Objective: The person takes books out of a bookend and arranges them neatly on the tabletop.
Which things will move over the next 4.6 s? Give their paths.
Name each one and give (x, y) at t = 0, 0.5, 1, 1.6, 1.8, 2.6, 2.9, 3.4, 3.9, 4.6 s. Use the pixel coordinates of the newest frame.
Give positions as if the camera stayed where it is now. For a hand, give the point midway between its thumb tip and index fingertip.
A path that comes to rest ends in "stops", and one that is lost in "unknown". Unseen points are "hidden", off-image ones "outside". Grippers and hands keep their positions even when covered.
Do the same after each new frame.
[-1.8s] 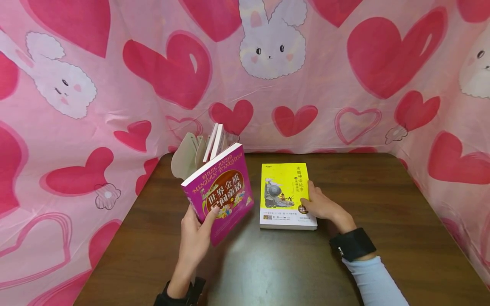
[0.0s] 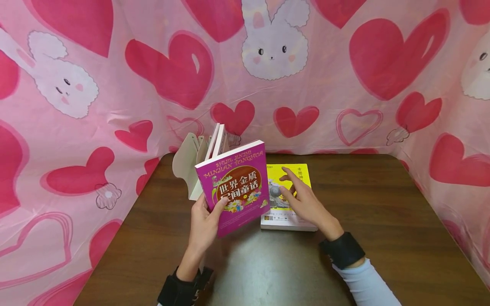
magenta book: (235, 188) (240, 189) (243, 188) (248, 186) (249, 186) (258, 184) (260, 183) (264, 183) (267, 182) (271, 182)
left hand: (224, 193) (227, 193) (229, 189) (225, 190) (225, 190) (233, 184) (236, 182) (240, 180) (242, 180) (247, 180)
right hand: (281, 181) (268, 182) (271, 181) (275, 179) (277, 179) (284, 179) (286, 178) (289, 179) (289, 180) (292, 181)

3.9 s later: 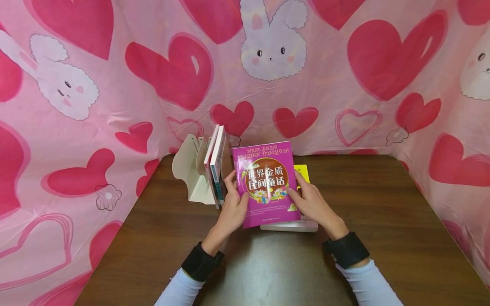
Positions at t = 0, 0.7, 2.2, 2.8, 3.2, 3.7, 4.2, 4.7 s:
magenta book: (266, 183) (271, 183) (282, 185) (286, 187) stops
left hand: (242, 181) (246, 180) (260, 178) (265, 181) (267, 182) (268, 183) stops
right hand: (288, 181) (292, 182) (300, 186) (304, 187) stops

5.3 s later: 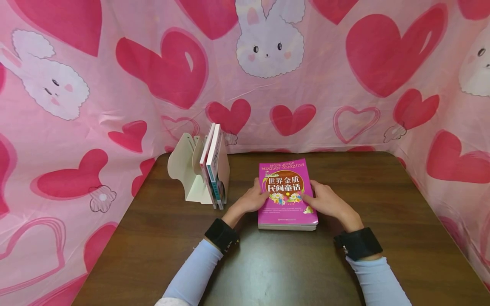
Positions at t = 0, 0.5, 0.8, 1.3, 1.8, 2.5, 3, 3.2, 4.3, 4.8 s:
left hand: (266, 186) (266, 186) (267, 186) (262, 187) (252, 194) (225, 216) (209, 188) stops

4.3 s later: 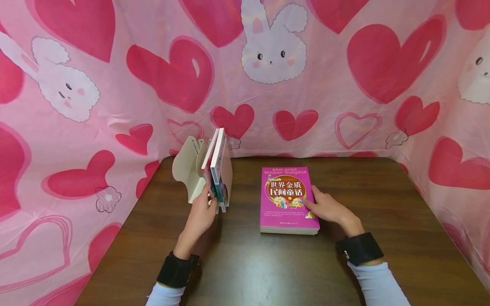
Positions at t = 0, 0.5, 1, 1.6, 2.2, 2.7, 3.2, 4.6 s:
light pink illustrated book: (210, 167) (209, 170) (209, 172) (208, 173) (206, 174) (203, 176) (201, 179) (199, 187)
left hand: (215, 189) (214, 188) (213, 190) (214, 189) (209, 192) (206, 194) (202, 196) (199, 205)

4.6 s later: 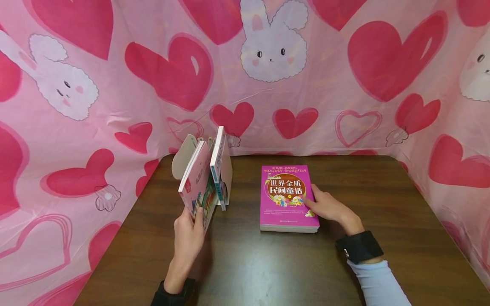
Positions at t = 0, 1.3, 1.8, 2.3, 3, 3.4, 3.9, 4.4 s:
light pink illustrated book: (198, 185) (194, 194) (195, 198) (193, 204) (196, 208) (199, 209) (206, 207) (210, 205)
left hand: (198, 204) (192, 215) (193, 219) (190, 227) (193, 232) (196, 233) (201, 231) (204, 226)

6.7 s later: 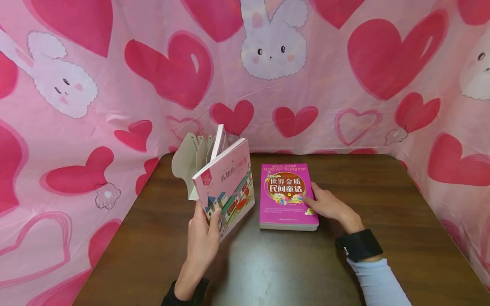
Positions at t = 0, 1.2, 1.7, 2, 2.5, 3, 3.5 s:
light pink illustrated book: (227, 189) (234, 186) (240, 188) (242, 188) (245, 187) (249, 185) (253, 183)
left hand: (217, 203) (222, 196) (227, 196) (229, 196) (231, 194) (234, 187) (230, 184)
right hand: (306, 191) (299, 181) (283, 182) (274, 183) (272, 184) (275, 182) (279, 181)

